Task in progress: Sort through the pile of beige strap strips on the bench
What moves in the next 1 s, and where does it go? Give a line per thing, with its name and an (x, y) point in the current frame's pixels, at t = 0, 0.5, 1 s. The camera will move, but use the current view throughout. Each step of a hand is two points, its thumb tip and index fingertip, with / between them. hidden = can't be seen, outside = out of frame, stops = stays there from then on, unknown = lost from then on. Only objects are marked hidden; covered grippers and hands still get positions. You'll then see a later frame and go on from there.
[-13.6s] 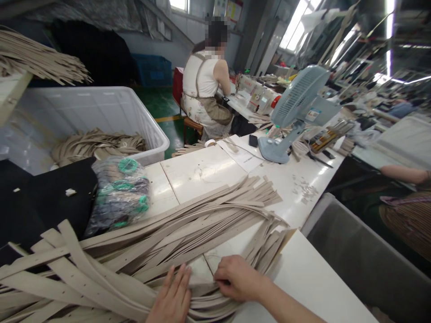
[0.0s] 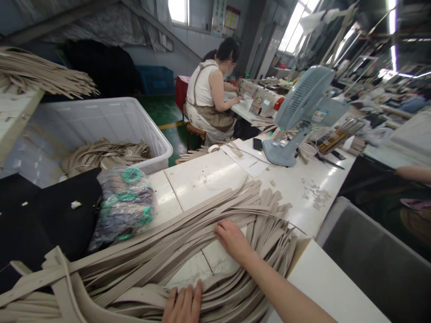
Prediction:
right hand: (218, 234)/(215, 233) (218, 242)/(217, 242) (210, 243)/(210, 243)

